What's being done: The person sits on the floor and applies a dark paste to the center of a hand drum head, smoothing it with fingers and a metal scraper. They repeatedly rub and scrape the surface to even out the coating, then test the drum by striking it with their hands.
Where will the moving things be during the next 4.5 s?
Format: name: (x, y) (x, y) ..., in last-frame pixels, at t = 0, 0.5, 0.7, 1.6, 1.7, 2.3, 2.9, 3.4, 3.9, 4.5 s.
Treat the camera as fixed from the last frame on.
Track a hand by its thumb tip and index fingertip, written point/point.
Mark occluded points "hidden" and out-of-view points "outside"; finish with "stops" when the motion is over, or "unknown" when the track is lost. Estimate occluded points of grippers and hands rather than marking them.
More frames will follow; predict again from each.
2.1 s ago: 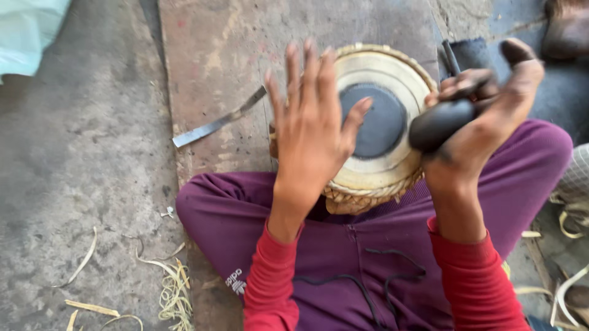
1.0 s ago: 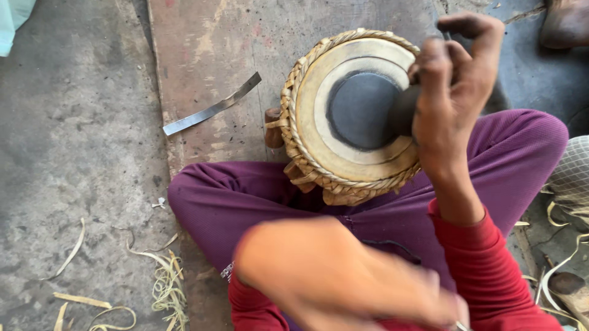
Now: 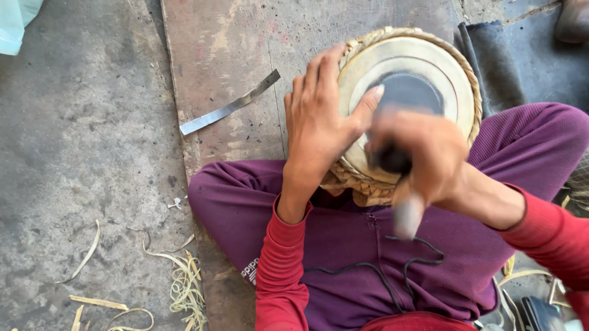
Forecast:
tabla hand drum: (403, 110) (399, 115) (401, 109) (390, 121) (395, 115) (395, 118) (393, 122) (400, 124) (410, 123) (406, 127)
smooth black polishing stone: (392, 158) (455, 54) hidden hidden hidden hidden hidden hidden (459, 64) (444, 99)
left hand: (376, 96)/(339, 49) (371, 90)/(323, 57) (379, 94)/(336, 39) (367, 97)/(321, 59) (367, 96)/(320, 60) (371, 99)/(317, 70) (372, 101)/(315, 82) (369, 101)/(314, 86) (416, 111)/(367, 55) (366, 171)/(336, 132)
right hand: (410, 171)/(399, 103) (476, 25)/(470, 9) (428, 50)/(415, 44) (386, 93)/(391, 75) (360, 148)/(358, 132) (379, 148)/(378, 125) (411, 112)/(412, 81) (424, 56)/(419, 31) outside/(491, 9) (539, 66)/(443, 45)

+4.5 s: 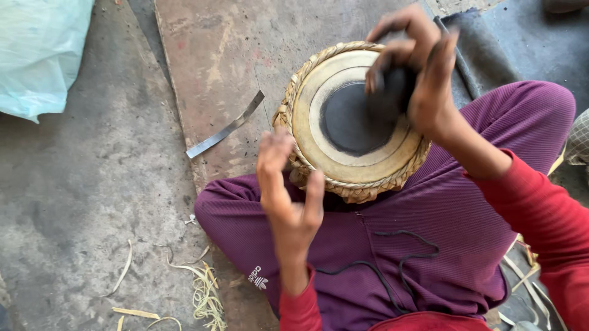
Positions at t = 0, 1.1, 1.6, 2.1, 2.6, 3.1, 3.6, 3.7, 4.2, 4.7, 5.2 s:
tabla hand drum: (354, 121) (396, 82) (393, 71) (404, 78) (401, 87) (398, 85) (367, 119) (366, 120) (366, 119) (363, 124) (346, 115)
smooth black polishing stone: (394, 90) (439, 67) (434, 89) (455, 38) (446, 38) (432, 57) (378, 67) (377, 67) (334, 147) hidden hidden
left hand: (325, 167)/(293, 136) (403, 108)/(398, 72) (405, 105)/(398, 70) (406, 106)/(398, 71) (400, 112)/(394, 74) (391, 121)/(369, 85) (350, 166)/(313, 147) (347, 169)/(311, 150) (349, 126)/(335, 128) (337, 54)/(337, 56) (339, 56)/(338, 56)
right hand: (462, 46)/(388, 40) (465, 5)/(470, 5) (469, 12)/(453, 21) outside (465, 15)/(455, 12) (452, 7)/(454, 11) (423, 20)/(394, 23) (419, 25)/(388, 23) (477, 67)/(420, 32) (478, 103)/(435, 70) (428, 87)/(414, 71)

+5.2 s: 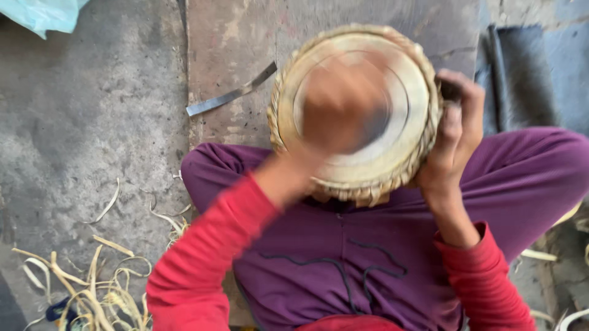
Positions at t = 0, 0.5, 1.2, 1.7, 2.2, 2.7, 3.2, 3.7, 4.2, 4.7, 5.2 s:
tabla hand drum: (355, 114) (343, 98) (339, 95) (331, 92) (342, 97) (346, 99) (338, 93) (345, 95) (352, 102) (371, 127) (368, 131)
left hand: (361, 49)/(360, 49) (368, 53)/(370, 50) (376, 23)/(372, 34) (367, 39)/(366, 49) (299, 27)/(300, 33) (346, 32)/(347, 49) (358, 51)/(363, 57) (328, 13)/(335, 16) (335, 21)/(341, 22) (361, 73)/(357, 80) (317, 71)/(303, 117)
right hand: (450, 109)/(443, 85) (449, 84)/(436, 69) (428, 64)/(427, 51) (430, 76)/(425, 60) (437, 85)/(431, 67) (444, 78)/(436, 65) (440, 76)/(433, 63) (444, 73)/(435, 61) (452, 86)/(445, 72) (482, 134)/(474, 110) (404, 201)/(424, 157)

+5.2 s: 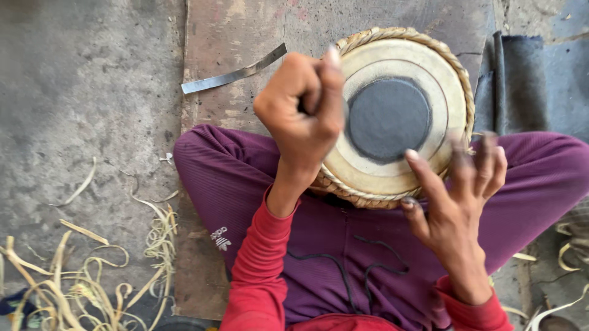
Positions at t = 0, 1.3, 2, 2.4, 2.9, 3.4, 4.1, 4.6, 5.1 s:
tabla hand drum: (388, 120) (388, 120) (388, 120) (388, 120) (368, 98) (369, 83) (371, 89) (371, 80) (371, 82)
smooth black polishing stone: hidden hidden (249, 107) (261, 105) (261, 109) (255, 123) (233, 107) hidden hidden
left hand: (342, 52)/(320, 100) (331, 44)/(310, 91) (230, 71)/(233, 82) (241, 76)/(244, 85) (243, 78)/(248, 94) (237, 94)/(242, 109) (234, 64)/(240, 87) (364, 2)/outside outside
right hand: (405, 195)/(430, 152) (387, 194)/(434, 145) (378, 221)/(409, 169) (408, 189)/(513, 130) (385, 196)/(481, 98) (388, 205)/(486, 115) (394, 195)/(485, 108) (389, 179)/(470, 91) (389, 172)/(472, 94)

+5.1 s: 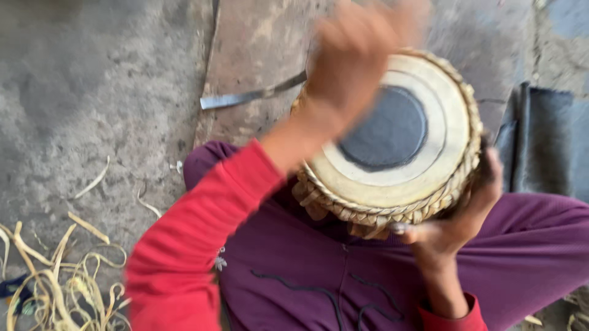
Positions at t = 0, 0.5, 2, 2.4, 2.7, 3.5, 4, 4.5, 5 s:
tabla hand drum: (387, 138) (375, 129) (369, 117) (376, 124) (373, 121) (371, 111) (369, 110) (377, 118) (379, 131)
left hand: (408, 34)/(405, 42) (459, 75)/(462, 93) (396, 70)/(389, 63) (389, 47)/(382, 42) (414, 4)/(408, 3) (464, 48)/(459, 52) (429, 44)/(425, 53) (386, 5)/(385, 18) (385, 27)/(385, 42)
right hand: (396, 225)/(494, 155) (466, 196)/(477, 161) (443, 166)/(458, 139) (440, 165)/(462, 139) (447, 162)/(481, 147) (455, 160)/(488, 141) (444, 159)/(497, 129) (451, 154)/(501, 121) (447, 176)/(493, 141)

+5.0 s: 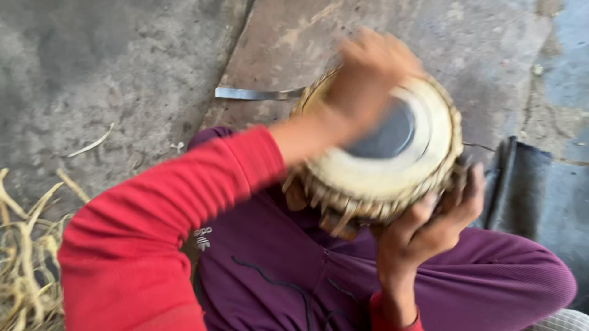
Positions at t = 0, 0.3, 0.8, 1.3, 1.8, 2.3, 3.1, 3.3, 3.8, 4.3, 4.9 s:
tabla hand drum: (375, 147) (378, 174) (367, 176) (383, 176) (385, 185) (382, 187) (381, 190) (382, 187) (381, 187) (379, 184) (484, 57)
smooth black polishing stone: hidden hidden (441, 173) (428, 191) hidden hidden hidden hidden hidden (457, 287) hidden
left hand: (398, 58)/(395, 71) (390, 92)/(385, 102) (315, 110)/(317, 103) (367, 121)/(353, 83) (377, 119)/(383, 91) (370, 116)/(385, 100) (365, 117)/(385, 101) (366, 114)/(383, 99) (358, 112)/(375, 96) (321, 204)/(294, 154) (444, 114)/(391, 64)
right hand: (429, 202)/(474, 178) (442, 233)/(487, 211) (434, 164)/(491, 138) (502, 138)/(482, 103) (397, 139)/(421, 99) (364, 155)/(367, 140) (419, 163)/(415, 151) (367, 194)/(361, 183) (414, 150)/(410, 142) (510, 265)/(494, 253) (377, 264)/(371, 255)

